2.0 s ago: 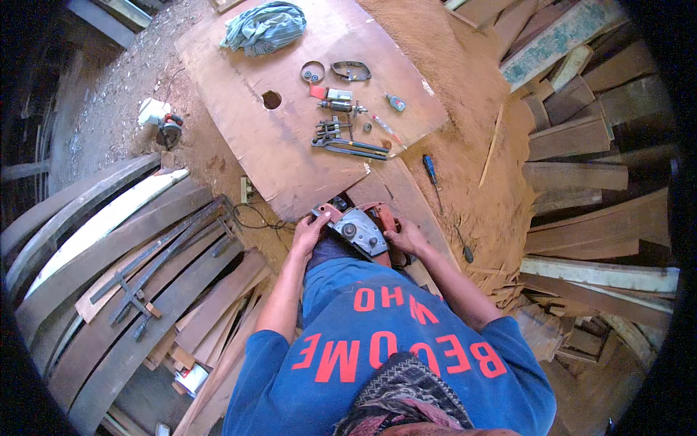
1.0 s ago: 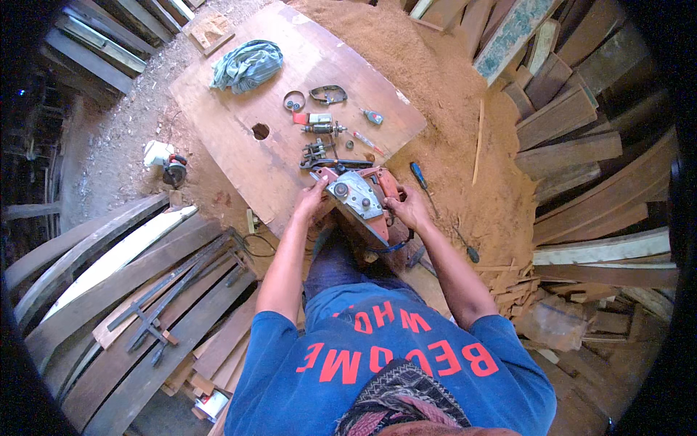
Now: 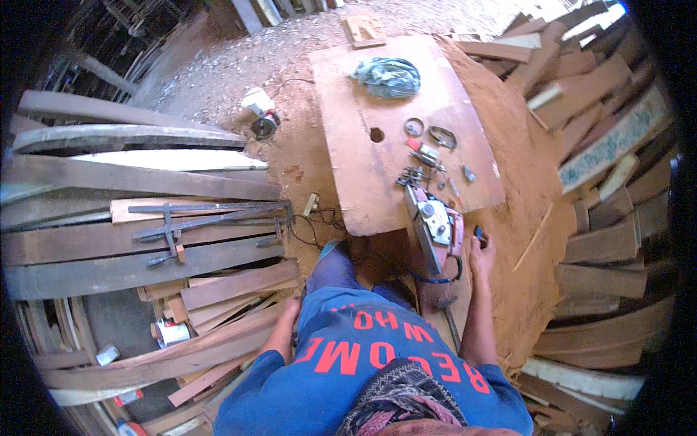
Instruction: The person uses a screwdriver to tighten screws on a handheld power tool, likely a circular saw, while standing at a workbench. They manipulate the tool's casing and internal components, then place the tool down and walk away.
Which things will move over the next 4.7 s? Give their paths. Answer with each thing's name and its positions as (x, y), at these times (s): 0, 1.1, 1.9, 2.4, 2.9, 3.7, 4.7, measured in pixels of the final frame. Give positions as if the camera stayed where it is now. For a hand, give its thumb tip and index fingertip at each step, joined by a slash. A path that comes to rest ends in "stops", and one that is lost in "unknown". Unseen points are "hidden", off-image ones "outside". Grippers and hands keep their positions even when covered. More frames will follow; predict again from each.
left hand: (302, 296)/(300, 299) (29, 170)/(35, 154) (135, 52)/(144, 48) (289, 209)/(297, 198) (368, 217)/(366, 212) (378, 236)/(375, 233) (379, 315)/(377, 313)
right hand: (474, 236)/(481, 232) (272, 174)/(276, 165) (266, 91)/(269, 90) (298, 114)/(297, 116) (285, 145)/(285, 147) (239, 188)/(247, 190) (256, 274)/(262, 270)

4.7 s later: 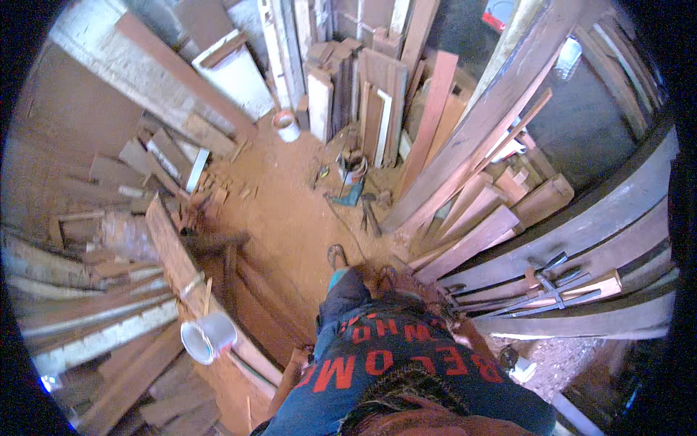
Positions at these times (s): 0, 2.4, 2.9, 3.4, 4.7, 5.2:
right hand: (439, 334)/(437, 331) (452, 405)/(450, 403) (449, 411)/(442, 411) outside outside outside

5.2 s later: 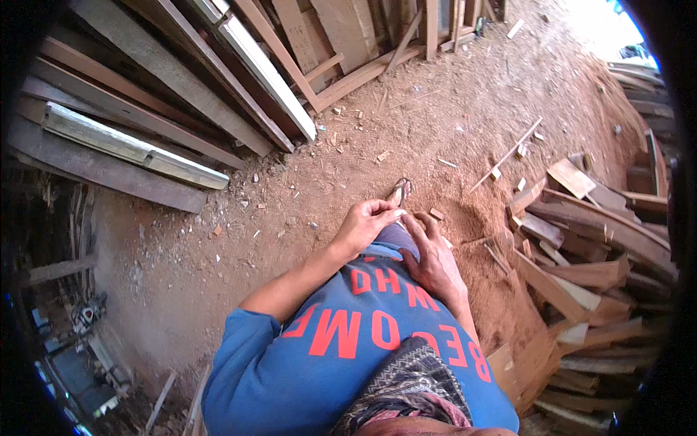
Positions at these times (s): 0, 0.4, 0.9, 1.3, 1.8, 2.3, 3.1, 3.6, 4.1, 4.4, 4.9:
left hand: (398, 212)/(400, 211) (463, 142)/(464, 142) (492, 85)/(493, 88) (529, 50)/(530, 51) (556, 51)/(557, 52) (594, 49)/(595, 53) (605, 43)/(606, 45) (601, 35)/(601, 37) (607, 31)/(608, 32) (610, 32)/(609, 32) (590, 20)/(587, 18)
right hand: (405, 253)/(408, 214) (485, 168)/(478, 133) (511, 105)/(514, 81) (541, 51)/(543, 44) (568, 51)/(567, 49) (602, 55)/(602, 50) (609, 38)/(609, 37) (606, 38)/(606, 37) (612, 33)/(612, 32) (613, 34)/(612, 33) (607, 35)/(607, 37)

